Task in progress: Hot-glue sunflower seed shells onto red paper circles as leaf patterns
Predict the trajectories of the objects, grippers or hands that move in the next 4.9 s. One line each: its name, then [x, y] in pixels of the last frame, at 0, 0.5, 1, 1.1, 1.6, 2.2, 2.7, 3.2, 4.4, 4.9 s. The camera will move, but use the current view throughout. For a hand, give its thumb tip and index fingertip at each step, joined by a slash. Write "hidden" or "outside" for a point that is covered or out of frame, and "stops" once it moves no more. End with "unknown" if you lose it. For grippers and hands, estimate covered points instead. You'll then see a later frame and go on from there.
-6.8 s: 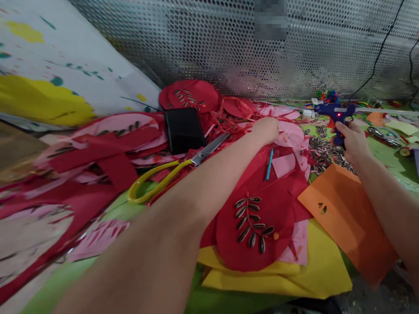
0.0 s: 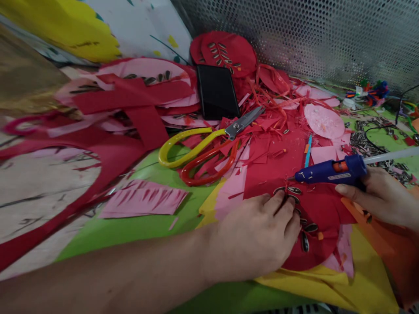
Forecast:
blue hot glue gun: hidden hidden [341, 165] [357, 155] [371, 123] [363, 127] [354, 133] [355, 132] [360, 136] [360, 136]
left hand: [294, 230]/[294, 219] [292, 227]/[294, 217] [292, 227]/[294, 217] [291, 227]/[294, 216] [276, 168]/[276, 166] [277, 155]/[272, 150] [274, 149]/[272, 151] [267, 141]/[267, 146] [324, 108]/[323, 111] [287, 127]/[284, 126]

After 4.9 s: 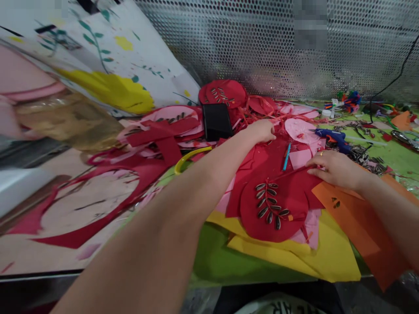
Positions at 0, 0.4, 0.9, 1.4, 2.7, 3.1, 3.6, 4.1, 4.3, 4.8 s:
thin red paper strip: [291, 173] [291, 172] [291, 174] [290, 175] [280, 175] [279, 175] [279, 175] [275, 176] stops
left hand: [273, 139]/[272, 139] [271, 131]/[271, 133] [262, 166]/[259, 169] [263, 175]/[259, 178] [266, 174]/[263, 178] [267, 173]/[265, 177] [267, 172]/[267, 177] [252, 180]/[265, 182] [253, 184]/[266, 184] [249, 185]/[267, 180]
right hand: [310, 170]/[306, 169] [310, 169]/[307, 168] [309, 171]/[306, 171] [306, 172]/[302, 173] [291, 182]/[271, 183] [290, 182]/[269, 184] [289, 182]/[268, 184] [292, 183]/[268, 184] [292, 183]/[271, 185] [290, 182]/[271, 181]

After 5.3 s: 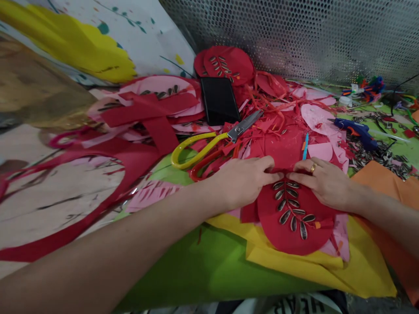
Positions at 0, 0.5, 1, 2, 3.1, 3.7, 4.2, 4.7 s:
thin red paper strip: [290, 172] [290, 171] [290, 170] [290, 172] [303, 173] stops
left hand: [262, 179]/[282, 176] [264, 178]/[282, 175] [264, 175]/[281, 170] [266, 178]/[283, 179] [272, 175]/[265, 175] [276, 165]/[273, 159] [277, 166]/[281, 160] [276, 170]/[284, 160]
right hand: [306, 179]/[285, 177] [308, 179]/[285, 178] [307, 178]/[286, 176] [307, 179]/[286, 177] [322, 165]/[313, 164] [320, 164]/[315, 167] [317, 167]/[313, 169] [319, 167]/[315, 170]

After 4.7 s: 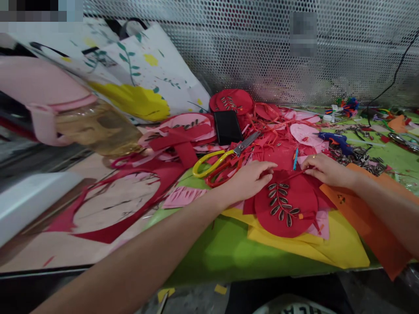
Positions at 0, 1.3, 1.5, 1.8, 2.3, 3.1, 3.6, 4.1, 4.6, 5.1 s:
red paper circle with seed-shell leaf pattern: [285, 205] [281, 212] [278, 208] [262, 197] [255, 196] [252, 200] [276, 213] [275, 212] [232, 152] [281, 149]
thin red paper strip: [294, 175] [293, 176] [294, 170] [285, 163] [279, 167] [281, 167] [306, 181] [305, 180] [237, 91] [289, 111]
left hand: [270, 175]/[277, 167] [278, 183]/[279, 160] [275, 181]/[276, 158] [263, 171]/[264, 148] [260, 170]/[262, 148] [255, 170]/[263, 144] [280, 184]/[277, 156] [278, 185]/[275, 155] [217, 131]/[218, 110] [267, 132]/[259, 113]
right hand: [306, 171]/[303, 174] [303, 173]/[299, 175] [306, 167]/[300, 159] [312, 158]/[310, 154] [296, 193]/[287, 187] [297, 178]/[289, 170] [297, 185]/[284, 158] [297, 182]/[296, 189] [295, 174]/[297, 182] [319, 149]/[307, 137]

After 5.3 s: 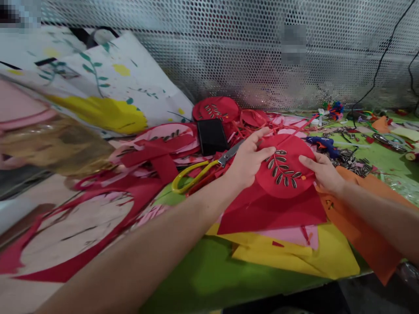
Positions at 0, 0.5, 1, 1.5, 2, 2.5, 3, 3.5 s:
red paper circle with seed-shell leaf pattern: [285, 167] [284, 173] [283, 176] [284, 175] [286, 169] [285, 171] [281, 171] [285, 203]
thin red paper strip: [298, 132] [293, 135] [290, 138] [292, 137] [294, 135] [293, 136] [288, 137] [301, 163]
left hand: [278, 149]/[270, 129] [272, 150]/[268, 148] [267, 150]/[267, 155] [257, 140]/[254, 148] [258, 139]/[253, 147] [276, 154]/[271, 160] [273, 155]/[266, 161] [286, 178]/[275, 185]
right hand: [300, 157]/[292, 154] [296, 162]/[293, 162] [294, 165]/[292, 165] [295, 162]/[293, 163] [297, 159]/[297, 159] [296, 160]/[295, 160] [298, 158]/[298, 152] [297, 163]/[297, 159]

